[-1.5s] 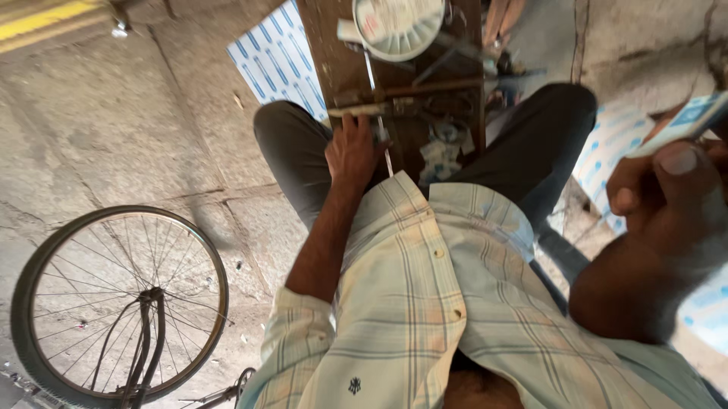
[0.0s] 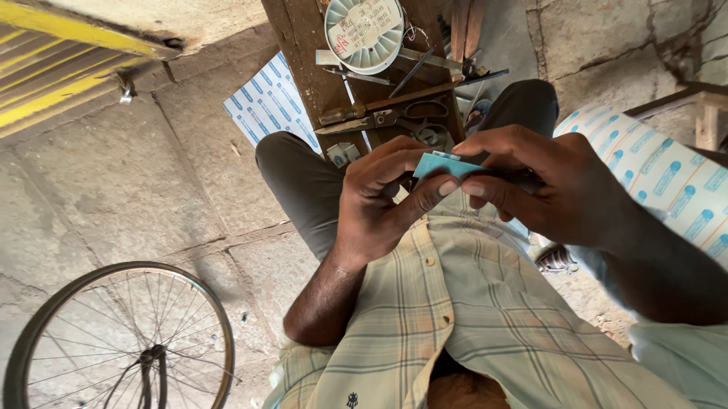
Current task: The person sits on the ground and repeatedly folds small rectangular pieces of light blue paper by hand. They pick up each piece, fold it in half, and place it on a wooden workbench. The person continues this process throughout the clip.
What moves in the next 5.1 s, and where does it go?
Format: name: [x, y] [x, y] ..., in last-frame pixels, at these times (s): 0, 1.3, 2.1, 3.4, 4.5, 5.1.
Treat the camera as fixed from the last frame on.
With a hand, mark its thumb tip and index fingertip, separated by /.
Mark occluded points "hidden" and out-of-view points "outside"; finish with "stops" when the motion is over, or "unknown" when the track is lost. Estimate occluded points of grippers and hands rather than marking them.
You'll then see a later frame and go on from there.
long light blue paper strip: [455, 168] [469, 185] [475, 191] [495, 230] [589, 171] [606, 173]
small white and blue paper piece: [446, 156] hidden hidden hidden [472, 185] [498, 196]
left hand: [450, 187]/[446, 165] [446, 188]/[449, 176] [451, 193]/[454, 180] [465, 237]/[468, 224] [474, 194]/[483, 173] [494, 197]/[502, 185]
right hand: [474, 190]/[463, 146] [499, 213]/[437, 151] [501, 218]/[439, 151] [511, 266]/[474, 204] [568, 192]/[545, 155] [519, 197]/[512, 182]

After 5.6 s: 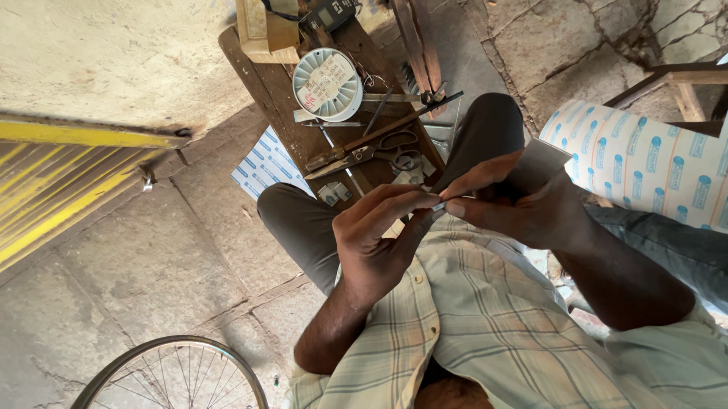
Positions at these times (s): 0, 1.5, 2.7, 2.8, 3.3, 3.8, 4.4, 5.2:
long light blue paper strip: [531, 173] [525, 169] [432, 214] [438, 210] [501, 158] [460, 167] [426, 200] [424, 228]
small white and blue paper piece: [439, 207] [441, 218] hidden hidden [484, 199] [459, 201] hidden hidden
left hand: [437, 210]/[433, 197] [435, 223]/[428, 211] [444, 241]/[434, 231] [448, 242]/[440, 230] [461, 232]/[449, 190] [447, 204]/[440, 191] [411, 223]/[410, 218] [396, 222]/[389, 196]
right hand: [458, 210]/[455, 196] [514, 170]/[490, 161] [453, 225]/[450, 220] [456, 228]/[450, 224] [503, 181]/[491, 184] [494, 189]/[461, 195] [446, 226]/[438, 223] [418, 254]/[416, 225]

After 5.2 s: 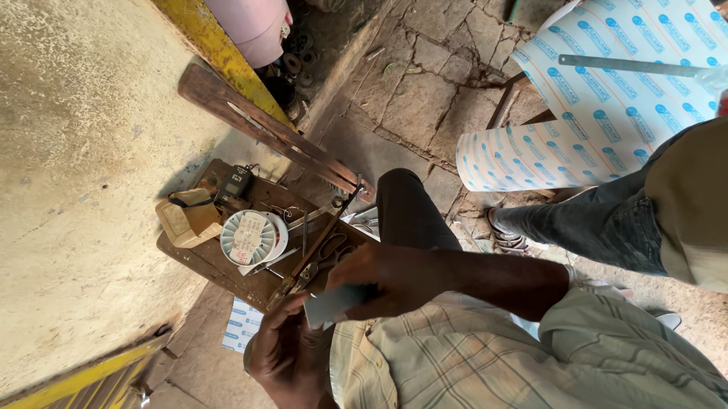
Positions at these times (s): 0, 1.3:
long light blue paper strip: [339, 303] [308, 272]
left hand: [322, 310]/[303, 295] [297, 317]/[318, 320]
right hand: [344, 327]/[332, 305] [325, 291]/[303, 276]

